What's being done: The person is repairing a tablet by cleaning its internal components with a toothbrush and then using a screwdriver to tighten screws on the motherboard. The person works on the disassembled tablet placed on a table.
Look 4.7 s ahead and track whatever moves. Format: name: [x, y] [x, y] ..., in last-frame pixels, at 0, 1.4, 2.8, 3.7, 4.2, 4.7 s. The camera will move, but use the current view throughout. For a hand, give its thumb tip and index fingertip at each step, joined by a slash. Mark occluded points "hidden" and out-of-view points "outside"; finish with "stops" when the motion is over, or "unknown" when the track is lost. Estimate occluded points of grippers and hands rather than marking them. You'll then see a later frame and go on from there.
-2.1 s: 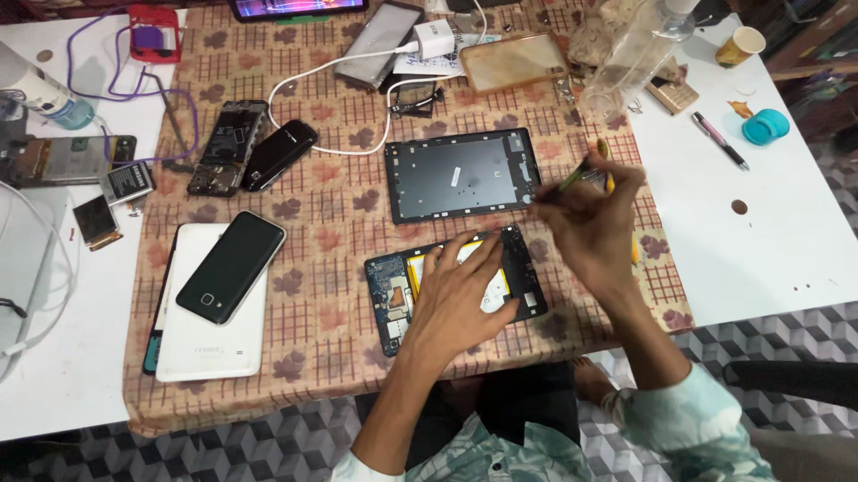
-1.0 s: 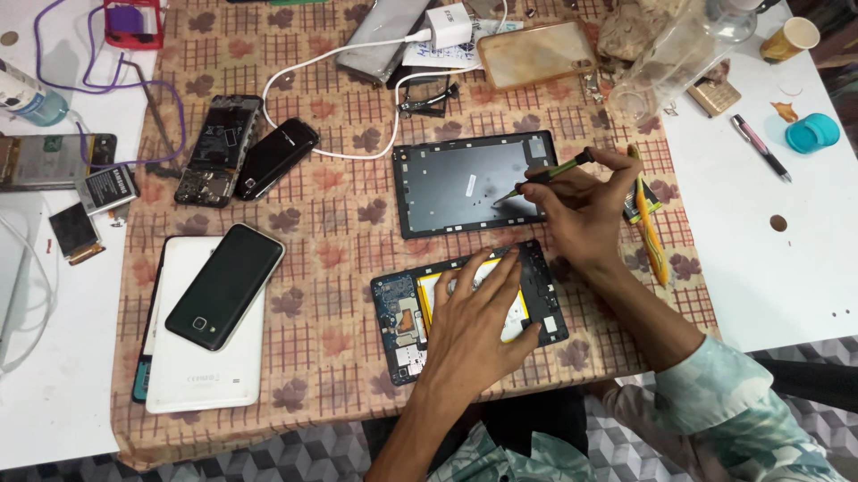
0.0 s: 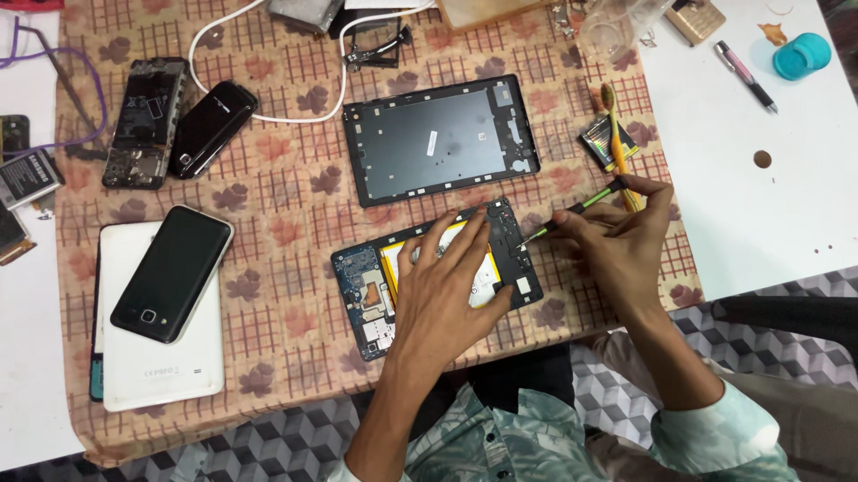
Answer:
green and black precision screwdriver: [574, 212] [586, 215] [597, 214] [590, 214] stops
left hand: [508, 292]/[483, 228] [507, 290]/[493, 226] [509, 290]/[490, 229] [509, 290]/[510, 236] [508, 293]/[505, 232] [507, 289]/[512, 233]
right hand: [561, 212]/[618, 183] [568, 223]/[634, 198] [581, 218]/[649, 197] [579, 214]/[641, 194] [577, 211]/[641, 192] [574, 207]/[637, 191]

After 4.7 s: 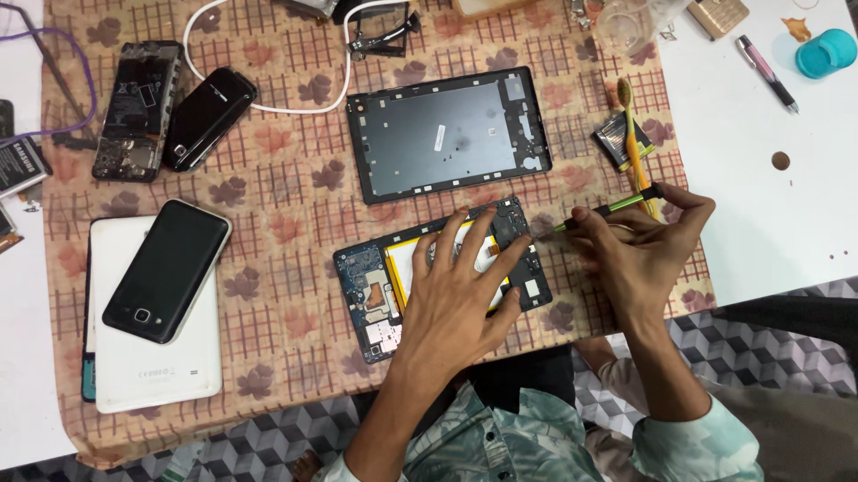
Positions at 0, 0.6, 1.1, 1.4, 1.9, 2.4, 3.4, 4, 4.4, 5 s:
green and black precision screwdriver: [601, 212] [607, 218] [603, 222] [605, 223] [563, 217] [548, 222] [544, 211] [544, 226] stops
left hand: [515, 293]/[522, 236] [513, 294]/[520, 240] [514, 297]/[509, 233] [515, 293]/[500, 228] [513, 295]/[489, 226] stops
right hand: [586, 209]/[653, 193] [591, 212]/[664, 204] [587, 220]/[657, 213] [582, 223]/[658, 212] [544, 234]/[590, 199] [539, 237]/[587, 202] [535, 232]/[587, 191] [537, 244]/[559, 222] [530, 252]/[536, 231] [536, 245]/[562, 214]

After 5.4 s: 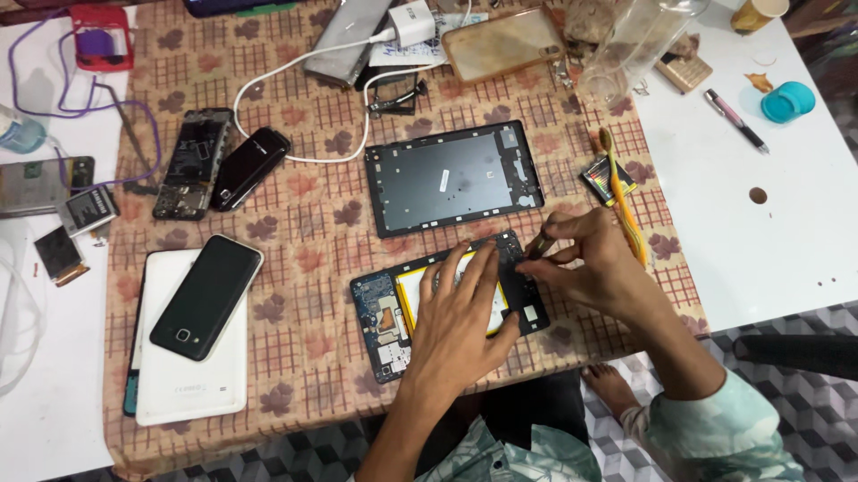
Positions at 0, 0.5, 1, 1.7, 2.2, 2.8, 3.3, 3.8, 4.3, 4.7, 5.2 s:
green and black precision screwdriver: [538, 246] [538, 253] [535, 238] [588, 169] [526, 202] [540, 206] [622, 290] [624, 306] [620, 313] stops
right hand: [530, 268]/[559, 227] [538, 264]/[569, 231] [528, 258]/[560, 215] [571, 178]/[595, 154] [520, 208]/[529, 193] [536, 215]/[548, 201] [616, 294]/[628, 282] [623, 312]/[635, 302] [615, 319]/[627, 307] [612, 323]/[622, 312] [610, 324]/[620, 312]

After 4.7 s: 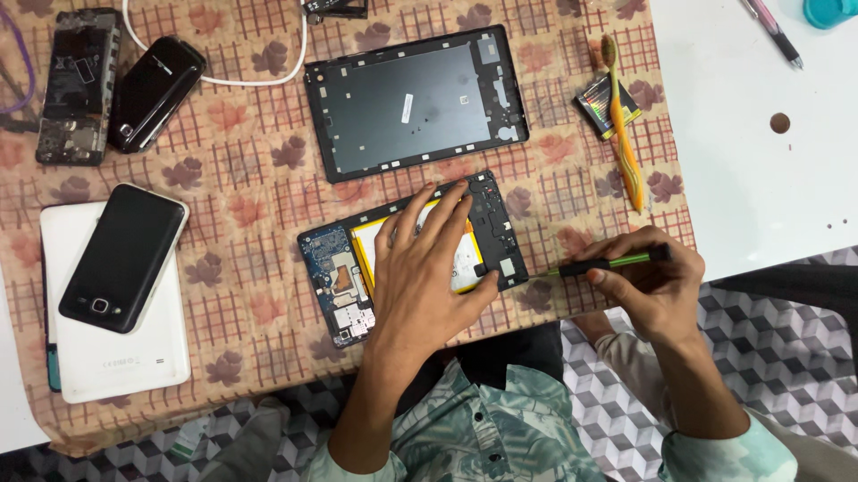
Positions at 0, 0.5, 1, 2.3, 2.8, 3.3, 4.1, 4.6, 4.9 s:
left hand: [492, 277]/[463, 197] [491, 278]/[462, 201] [492, 276]/[498, 230] [487, 287]/[506, 277] [469, 298]/[509, 286] [488, 284]/[502, 258] [484, 282]/[496, 260] stops

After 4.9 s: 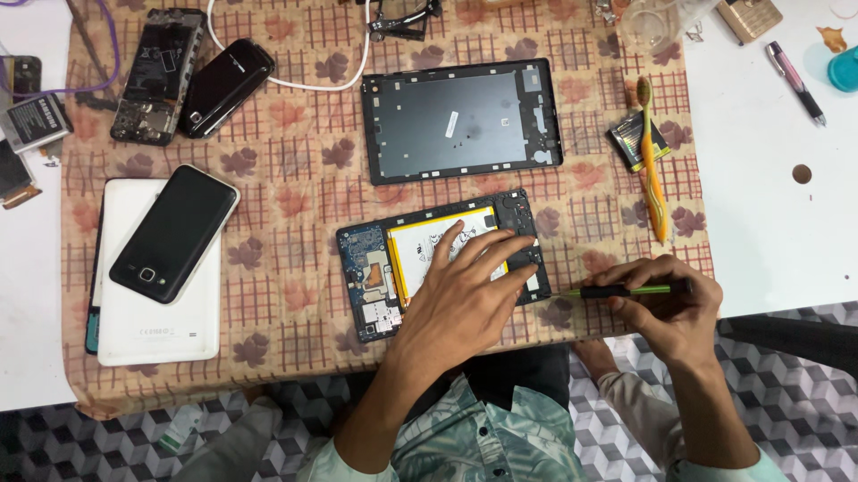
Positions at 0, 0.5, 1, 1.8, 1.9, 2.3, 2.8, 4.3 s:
green and black precision screwdriver: [618, 291] [621, 290] [620, 295] [623, 283] [623, 284] [619, 286] [622, 285] [575, 292]
left hand: [517, 294]/[527, 276] [515, 294]/[525, 276] [514, 293]/[526, 275] [515, 301]/[533, 290] [516, 298]/[533, 285] [514, 291]/[529, 261] [514, 290]/[528, 259] [515, 294]/[514, 233]
right hand: [615, 297]/[627, 289] [616, 297]/[631, 291] [614, 305]/[625, 295] [619, 290]/[634, 279] [618, 290]/[632, 279] [617, 293]/[630, 281] [617, 292]/[629, 282] [569, 315]/[600, 277]

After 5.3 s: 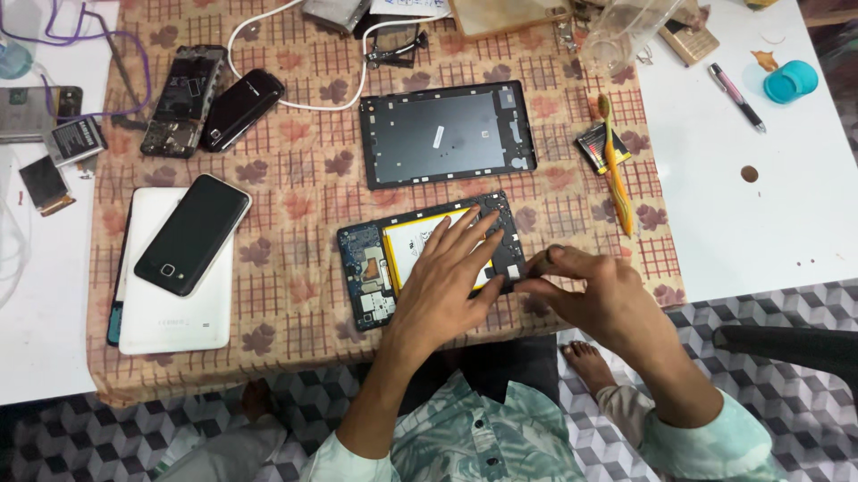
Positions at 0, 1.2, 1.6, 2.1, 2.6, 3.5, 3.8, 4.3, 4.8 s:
green and black precision screwdriver: [534, 269] [553, 259] [549, 253] [537, 271] [544, 253] [542, 275] [538, 260] [544, 253] [525, 133]
left hand: [497, 282]/[496, 233] [497, 276]/[495, 231] [496, 276]/[494, 229] [494, 276]/[497, 230] [447, 373]/[454, 359] [478, 359]/[490, 359] [495, 272]/[485, 223] stops
right hand: [535, 292]/[549, 266] [539, 284]/[573, 247] [536, 279]/[571, 244] [539, 284]/[563, 255] [543, 280]/[558, 249] [541, 294]/[547, 265] [534, 281]/[538, 251] [532, 270]/[572, 237] [514, 148]/[560, 96]

